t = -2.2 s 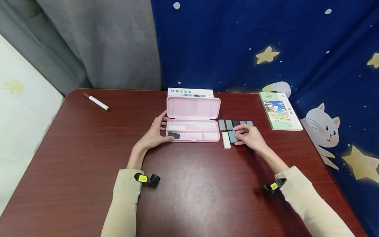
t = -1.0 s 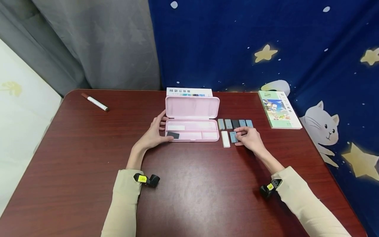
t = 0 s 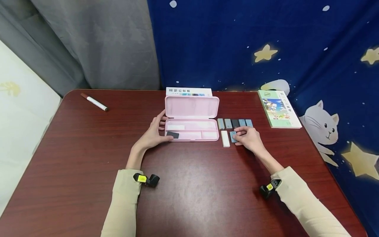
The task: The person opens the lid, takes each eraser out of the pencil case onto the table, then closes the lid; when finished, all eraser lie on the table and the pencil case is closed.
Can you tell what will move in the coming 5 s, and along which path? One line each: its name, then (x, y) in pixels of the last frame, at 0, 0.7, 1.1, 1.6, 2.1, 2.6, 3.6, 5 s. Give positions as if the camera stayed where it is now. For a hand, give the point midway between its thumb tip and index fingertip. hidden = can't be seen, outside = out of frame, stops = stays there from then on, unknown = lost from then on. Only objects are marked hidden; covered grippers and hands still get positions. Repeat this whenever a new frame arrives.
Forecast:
right hand: (230, 134) (231, 134) (231, 134) (234, 130) (217, 123) (191, 122) (173, 125) (172, 126)

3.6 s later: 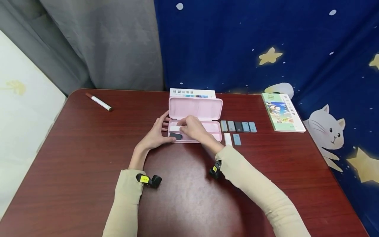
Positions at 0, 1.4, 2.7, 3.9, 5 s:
white eraser: (178, 128) (177, 128) (186, 123) (196, 125) (207, 130)
right hand: (176, 126) (175, 127) (184, 120) (192, 121) (204, 124)

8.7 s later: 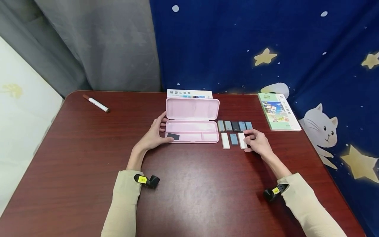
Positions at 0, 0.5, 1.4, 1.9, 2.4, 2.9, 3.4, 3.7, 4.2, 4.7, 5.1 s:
right hand: (242, 136) (242, 136) (223, 128) (199, 127) (183, 129) (173, 133) (172, 135) (171, 135) (172, 135) (169, 134) (167, 134)

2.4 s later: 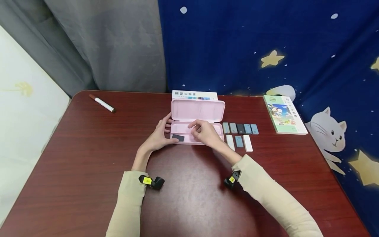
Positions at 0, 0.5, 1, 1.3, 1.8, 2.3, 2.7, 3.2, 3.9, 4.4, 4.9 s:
black eraser: (178, 138) (178, 138) (178, 138) (178, 138) (178, 138) (177, 138) (177, 137) (177, 137) (178, 135) (185, 132) (187, 131)
right hand: (188, 130) (178, 134) (177, 136) (176, 136) (177, 136) (174, 135) (172, 135) (172, 135) (172, 132) (181, 128) (184, 126)

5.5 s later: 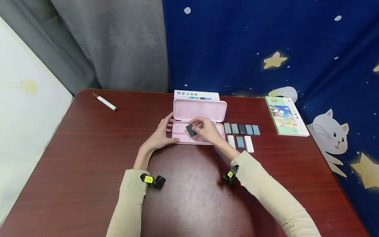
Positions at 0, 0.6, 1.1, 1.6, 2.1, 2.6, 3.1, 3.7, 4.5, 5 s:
black eraser: (191, 130) (199, 129) (207, 130) (215, 135) (227, 135) (243, 135) (258, 141) stops
right hand: (188, 126) (195, 125) (203, 126) (211, 130) (223, 130) (241, 131) (256, 136) stops

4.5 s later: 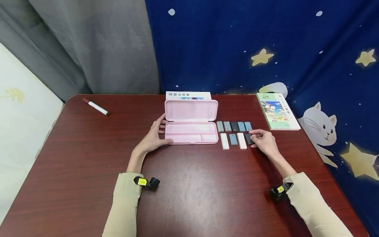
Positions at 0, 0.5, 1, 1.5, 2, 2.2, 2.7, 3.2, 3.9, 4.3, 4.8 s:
left hand: (166, 128) (166, 127) (166, 128) (165, 127) (162, 122) (160, 119) (161, 121) stops
right hand: (248, 135) (248, 135) (248, 135) (250, 132) (230, 121) (223, 119) (215, 118) (213, 120) stops

